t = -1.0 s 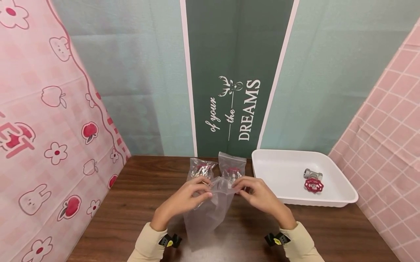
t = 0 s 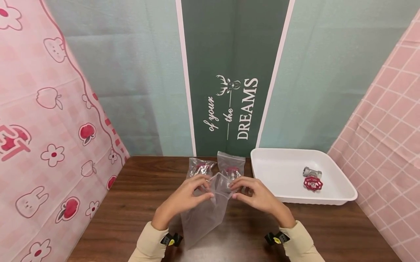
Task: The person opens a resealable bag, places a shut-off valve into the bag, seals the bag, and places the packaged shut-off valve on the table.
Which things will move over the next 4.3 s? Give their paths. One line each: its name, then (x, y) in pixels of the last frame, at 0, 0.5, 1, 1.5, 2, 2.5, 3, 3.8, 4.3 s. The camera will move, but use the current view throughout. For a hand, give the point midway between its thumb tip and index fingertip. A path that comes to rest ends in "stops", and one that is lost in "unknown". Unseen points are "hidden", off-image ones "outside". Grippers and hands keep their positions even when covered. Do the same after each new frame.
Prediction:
right hand: (236, 196) (241, 188) (254, 173) (263, 162) (276, 158) (289, 157) (300, 161) (313, 169) (316, 175)

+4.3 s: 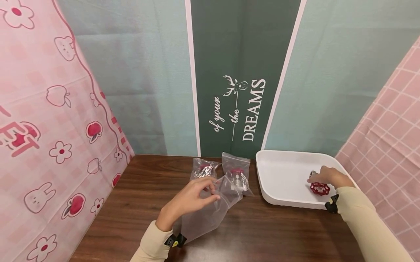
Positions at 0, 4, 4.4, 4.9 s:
metal shut-off valve with red handwheel: (319, 183) (313, 177) (309, 176) (303, 174)
right hand: (323, 179) (319, 177) (314, 176) (306, 174)

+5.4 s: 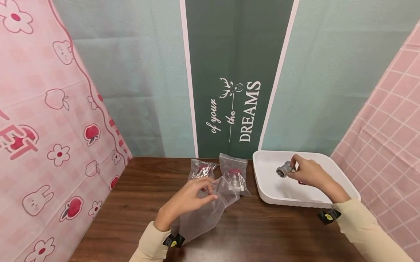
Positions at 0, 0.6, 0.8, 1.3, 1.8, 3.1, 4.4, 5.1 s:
metal shut-off valve with red handwheel: (292, 172) (285, 173) (282, 175) (275, 176) (264, 180) (236, 187) (232, 190) (231, 194)
right hand: (296, 173) (290, 176) (287, 178) (279, 180) (269, 182) (242, 191) (237, 196) (236, 203)

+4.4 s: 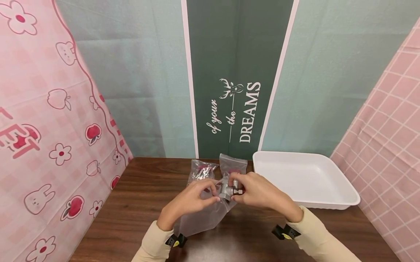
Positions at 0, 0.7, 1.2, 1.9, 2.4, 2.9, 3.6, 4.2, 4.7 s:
clear resealable plastic bag: (205, 210) (205, 210) (206, 212) (209, 216) (210, 217) stops
metal shut-off valve with red handwheel: (232, 190) (231, 194) (230, 198) (227, 202) (226, 204) (226, 205) stops
left hand: (221, 201) (224, 204) (227, 205) (228, 206) (227, 209) (227, 209) (229, 209) (229, 208) (231, 193)
right hand: (237, 196) (236, 202) (236, 206) (230, 206) (232, 207) stops

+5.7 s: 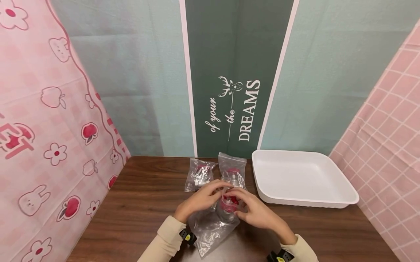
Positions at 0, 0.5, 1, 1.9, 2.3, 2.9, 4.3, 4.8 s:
clear resealable plastic bag: (215, 224) (216, 227) (217, 229) (220, 229) (220, 228) (221, 223) (223, 208) (223, 196)
metal shut-off valve with red handwheel: (228, 208) (227, 205) (225, 206) (224, 209) (224, 209) (224, 209) (224, 221) (224, 206)
left hand: (233, 190) (223, 195) (217, 198) (213, 197) (212, 196) (210, 193) (207, 182) (205, 178)
right hand: (234, 206) (235, 204) (236, 204) (243, 198) (244, 196) (244, 192) (250, 180) (252, 179)

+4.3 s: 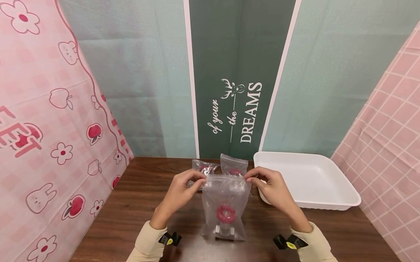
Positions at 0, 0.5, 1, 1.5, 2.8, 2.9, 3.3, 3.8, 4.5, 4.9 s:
clear resealable plastic bag: (225, 207) (225, 196) (225, 193) (224, 193) (223, 193) (223, 193) (223, 193) (223, 193) (218, 194) (217, 194)
metal shut-off valve with red handwheel: (226, 221) (226, 206) (226, 204) (227, 203) (226, 203) (226, 203) (226, 202) (226, 202) (219, 202) (218, 202)
left hand: (209, 182) (208, 178) (212, 178) (213, 174) (211, 175) (211, 175) (210, 174) (217, 174) (213, 174) (218, 177)
right hand: (251, 180) (254, 180) (248, 173) (216, 172) (214, 174) (214, 174) (215, 173) (219, 173) (221, 176) (220, 176)

